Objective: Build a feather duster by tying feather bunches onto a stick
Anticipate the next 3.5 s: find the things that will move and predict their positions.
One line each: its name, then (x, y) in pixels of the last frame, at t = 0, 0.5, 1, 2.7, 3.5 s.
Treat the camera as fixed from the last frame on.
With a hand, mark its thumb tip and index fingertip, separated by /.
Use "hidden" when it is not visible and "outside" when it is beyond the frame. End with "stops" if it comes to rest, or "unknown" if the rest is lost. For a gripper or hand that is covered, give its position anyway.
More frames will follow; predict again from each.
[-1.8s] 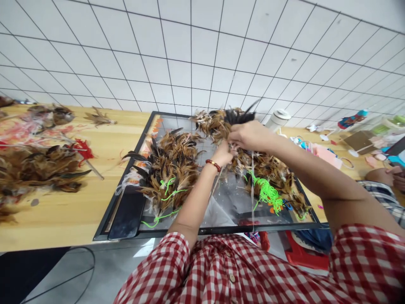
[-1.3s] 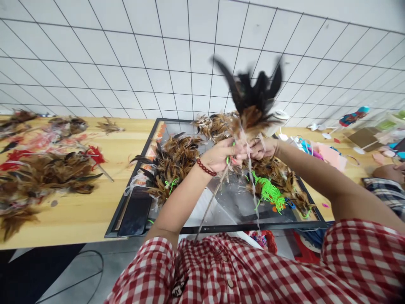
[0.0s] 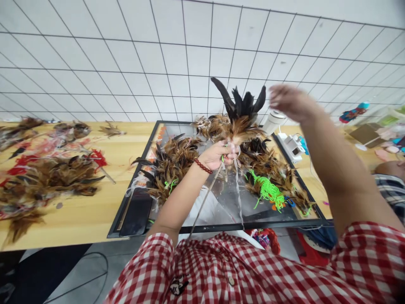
feather duster on a stick: (236, 131) (248, 151) (228, 136) (197, 135) (155, 130)
white binding string: (238, 186) (239, 160) hidden (228, 183) (195, 182)
left hand: (240, 151)/(231, 146) (248, 171)/(240, 164) (233, 155)/(227, 150) (197, 143)/(199, 144) (154, 138)/(162, 136)
right hand: (273, 101)/(275, 93) (246, 104)/(250, 102) unknown

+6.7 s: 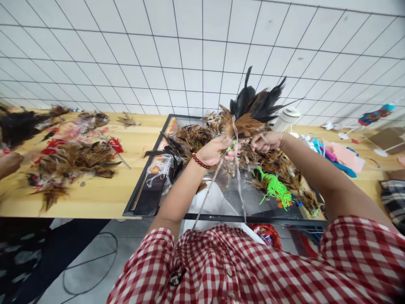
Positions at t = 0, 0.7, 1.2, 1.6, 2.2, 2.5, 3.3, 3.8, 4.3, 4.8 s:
feather duster on a stick: (240, 128) (249, 144) (236, 141) (247, 139) (227, 126) (226, 124) (203, 116) (223, 122) (224, 122) (218, 123)
white binding string: (239, 173) hidden hidden (291, 159) (241, 178) (242, 177) (227, 171) (232, 175) (235, 177) (231, 178)
brown feather bunch: hidden hidden hidden hidden hidden hidden (214, 156) (222, 128) (222, 126) (219, 127)
left hand: (239, 144)/(233, 144) (242, 155)/(235, 155) (235, 152)/(228, 153) (240, 149)/(233, 151) (225, 132)/(228, 136) (220, 130)/(224, 134) (203, 126)/(209, 125) (221, 134)/(221, 135) (229, 134)/(228, 137) (223, 133)/(219, 135)

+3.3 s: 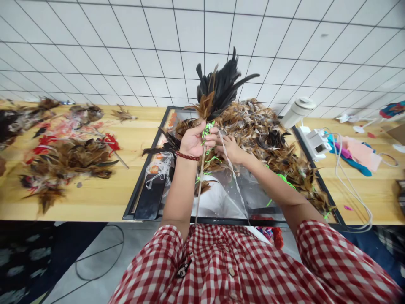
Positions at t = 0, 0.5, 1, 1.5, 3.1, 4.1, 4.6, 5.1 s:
feather duster on a stick: (206, 110) (229, 117) (230, 117) (223, 119) (227, 118) (256, 169) (230, 171) (258, 94)
white binding string: (233, 173) (238, 177) (241, 180) (237, 180) (238, 174) (270, 173) (258, 182) (260, 170)
brown feather bunch: (217, 154) (228, 125) (228, 122) (224, 123) (229, 120) hidden hidden hidden
left hand: (206, 122)/(213, 120) (227, 130)/(226, 132) (237, 132)/(234, 134) (229, 130)/(224, 133) (236, 130)/(231, 132) (247, 175)/(245, 170) (215, 169)/(218, 169) (256, 111)/(251, 111)
right hand: (219, 153)/(215, 153) (236, 133)/(232, 137) (229, 128)/(228, 128) (231, 148)/(225, 144) (235, 126)/(233, 129) (244, 150)/(247, 148) (283, 199)/(272, 189) (254, 142)/(242, 127)

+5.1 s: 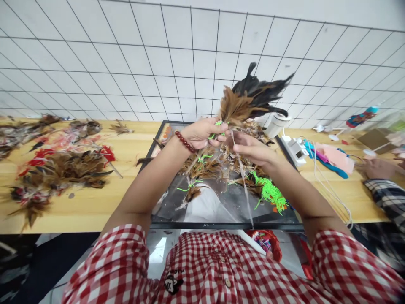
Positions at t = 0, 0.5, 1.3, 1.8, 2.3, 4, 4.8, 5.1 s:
feather duster on a stick: (233, 110) (208, 128) (207, 125) (211, 127) (211, 126) (235, 167) (204, 178) (215, 125)
white binding string: (242, 171) (238, 181) (225, 181) (225, 177) (224, 178) (244, 181) (233, 185) (240, 187)
brown feather bunch: hidden hidden (238, 175) (211, 132) (213, 131) hidden hidden hidden
left hand: (232, 123)/(229, 123) (205, 136)/(209, 138) (206, 130)/(210, 135) (211, 131)/(212, 139) (211, 130)/(213, 138) (226, 175)/(227, 173) (194, 155)/(201, 149) (208, 133)/(207, 136)
right hand: (234, 148)/(226, 136) (230, 149)/(232, 156) (240, 182)/(239, 181) (213, 141)/(209, 142) (217, 138)/(212, 138) (220, 151)/(220, 153) (259, 196)/(255, 193) (252, 197)/(236, 181)

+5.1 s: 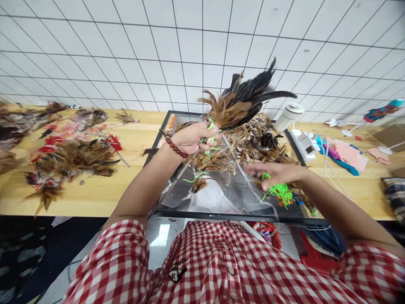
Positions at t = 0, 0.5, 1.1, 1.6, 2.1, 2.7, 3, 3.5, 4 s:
feather duster on a stick: (225, 113) (203, 126) (192, 129) (194, 132) (202, 133) (201, 130) (200, 132) (234, 154) (235, 145)
white binding string: (247, 179) (235, 170) (227, 174) (218, 177) (221, 177) (219, 175) (218, 173) (240, 162) (242, 181)
brown feather bunch: hidden hidden hidden (213, 139) (206, 140) (205, 135) hidden hidden hidden
left hand: (217, 122)/(216, 125) (204, 133)/(207, 135) (191, 137)/(195, 137) (194, 138)/(197, 138) (202, 140)/(205, 143) (208, 141)/(205, 143) (209, 141)/(205, 144) (232, 167)/(226, 161) (234, 161)/(228, 153)
right hand: (259, 189)/(242, 174) (224, 138)/(227, 146) (219, 160)/(218, 166) (216, 143)/(213, 143) (206, 142)/(202, 146) (208, 136)/(203, 137) (212, 148)/(210, 152) (220, 150)/(222, 150) (238, 168)/(238, 172)

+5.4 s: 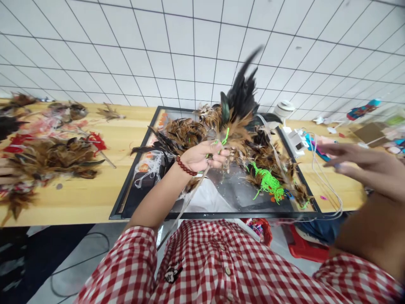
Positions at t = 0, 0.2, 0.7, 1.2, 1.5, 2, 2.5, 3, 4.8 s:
feather duster on a stick: (233, 133) (243, 136) (208, 115) (196, 119) (195, 118) (200, 112) (210, 121) (211, 121) (221, 179)
white binding string: (278, 160) (277, 158) (250, 160) (242, 158) (227, 172) (220, 170) (223, 169) (224, 173) (273, 165)
brown feather bunch: hidden hidden hidden hidden hidden (209, 155) (216, 129) (216, 126) hidden
left hand: (229, 149)/(221, 149) (236, 151)/(228, 151) (212, 132)/(206, 141) (194, 128)/(196, 135) (196, 130)/(194, 132) (200, 122)/(202, 125) (213, 129)/(210, 132) (224, 141)/(211, 139) (197, 185)/(204, 183)
right hand: (322, 160)/(316, 158) (276, 144)/(268, 130) (258, 160)/(258, 165) (255, 163)/(255, 168) (235, 182)/(235, 187) (210, 159)/(209, 160) (226, 129)/(222, 133) (217, 132)/(216, 135) (285, 170)/(286, 171)

